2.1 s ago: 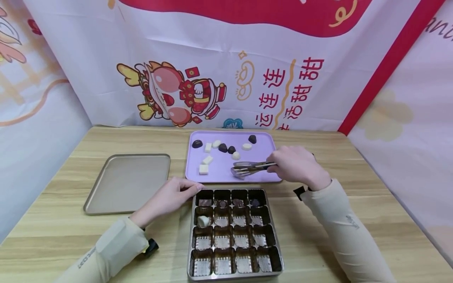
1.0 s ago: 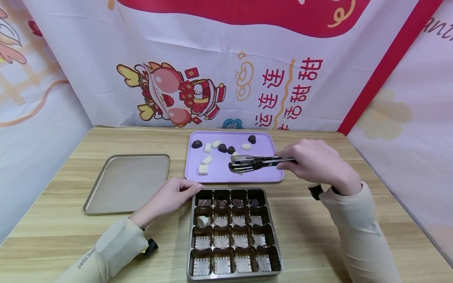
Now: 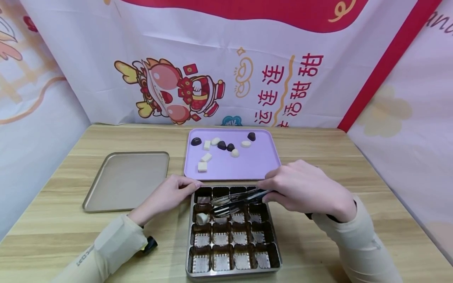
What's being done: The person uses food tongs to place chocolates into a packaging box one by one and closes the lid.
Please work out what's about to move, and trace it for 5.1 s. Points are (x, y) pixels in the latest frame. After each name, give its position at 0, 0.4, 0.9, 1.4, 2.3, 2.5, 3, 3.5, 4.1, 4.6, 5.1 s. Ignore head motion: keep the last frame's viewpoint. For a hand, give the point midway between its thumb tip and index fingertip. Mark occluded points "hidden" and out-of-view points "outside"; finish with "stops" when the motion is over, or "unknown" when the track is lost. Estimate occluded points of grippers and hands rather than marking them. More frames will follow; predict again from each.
metal food tongs: (243, 200) (244, 201) (245, 199) (252, 163) (262, 143) (262, 143) (258, 145) (258, 147) (261, 143) (267, 138) (259, 142)
right hand: (265, 198) (263, 200) (262, 198) (261, 164) (271, 150) (270, 151) (268, 154) (268, 154) (270, 151) (277, 146) (270, 148)

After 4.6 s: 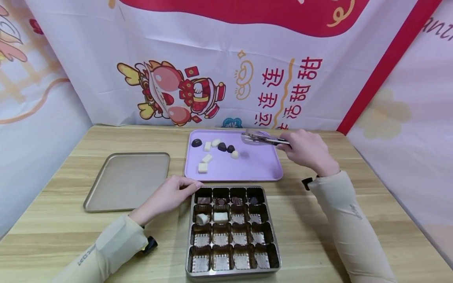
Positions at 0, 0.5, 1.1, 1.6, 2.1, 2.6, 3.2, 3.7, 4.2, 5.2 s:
metal food tongs: (267, 140) (259, 143) (260, 151) (271, 182) (266, 196) (267, 198) (268, 197) (264, 175) (245, 157) (223, 150)
oval white chocolate: (247, 138) (237, 143) (235, 151) (237, 190) (237, 209) (238, 211) (238, 215) stops
right hand: (276, 147) (270, 149) (271, 155) (280, 180) (277, 194) (277, 196) (277, 195) (274, 176) (254, 159) (235, 152)

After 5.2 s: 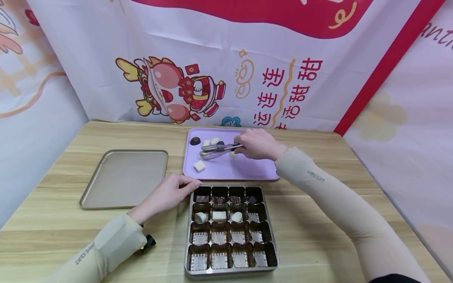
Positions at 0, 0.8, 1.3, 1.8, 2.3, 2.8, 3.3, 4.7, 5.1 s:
metal food tongs: (222, 149) (244, 148) (259, 153) (276, 168) (281, 193) (291, 203) (289, 204) (278, 144) (255, 139)
ridged white chocolate block: (205, 155) (222, 152) (232, 152) (246, 164) (247, 194) (255, 205) (255, 210) (255, 216) (255, 216)
right hand: (235, 152) (256, 153) (270, 158) (288, 173) (294, 195) (305, 203) (303, 202) (285, 152) (262, 146)

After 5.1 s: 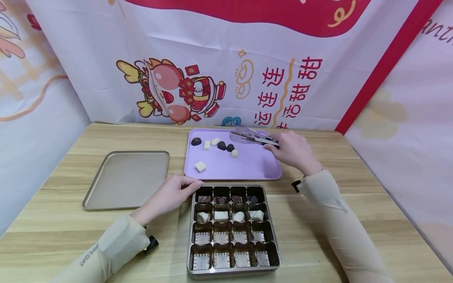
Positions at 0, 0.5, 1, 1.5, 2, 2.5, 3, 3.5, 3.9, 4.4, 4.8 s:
metal food tongs: (256, 138) (246, 143) (250, 142) (248, 138) (248, 142) (244, 179) (225, 212) (228, 207) (247, 158) (239, 138) (237, 145)
round dark chocolate: (231, 147) (231, 147) (234, 145) (230, 140) (226, 143) (214, 186) (200, 229) (203, 237) stops
right hand: (263, 146) (254, 151) (258, 149) (256, 142) (257, 147) (254, 179) (241, 205) (244, 199) (256, 161) (249, 147) (245, 152)

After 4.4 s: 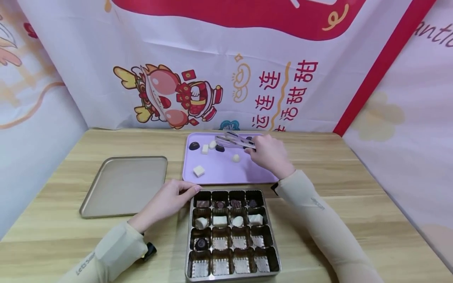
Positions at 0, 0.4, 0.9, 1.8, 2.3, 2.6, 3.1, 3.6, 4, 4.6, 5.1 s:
metal food tongs: (236, 141) (235, 148) (241, 143) (247, 150) (246, 180) (251, 203) (247, 213) (245, 214) (253, 195) (269, 133) (263, 137)
teardrop dark chocolate: (220, 148) (221, 148) (226, 146) (224, 153) (216, 188) (221, 219) (220, 234) (220, 239) stops
right hand: (246, 150) (243, 156) (249, 151) (255, 152) (258, 179) (263, 197) (259, 205) (256, 207) (260, 191) (272, 141) (270, 144)

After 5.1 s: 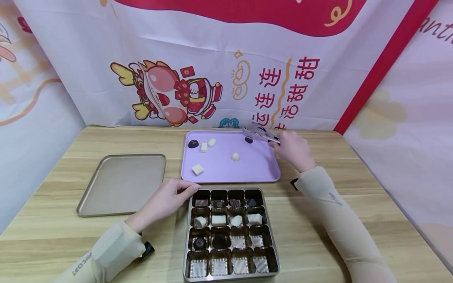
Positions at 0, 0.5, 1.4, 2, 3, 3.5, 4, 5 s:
metal food tongs: (263, 135) (262, 140) (259, 136) (256, 156) (265, 211) (265, 214) (267, 189) (216, 138)
heart-shaped dark chocolate: (248, 140) (248, 139) (241, 135) (230, 154) (240, 228) (240, 235) (238, 240) (238, 240)
right hand: (270, 143) (267, 148) (268, 146) (265, 160) (275, 204) (274, 207) (275, 186) (227, 141)

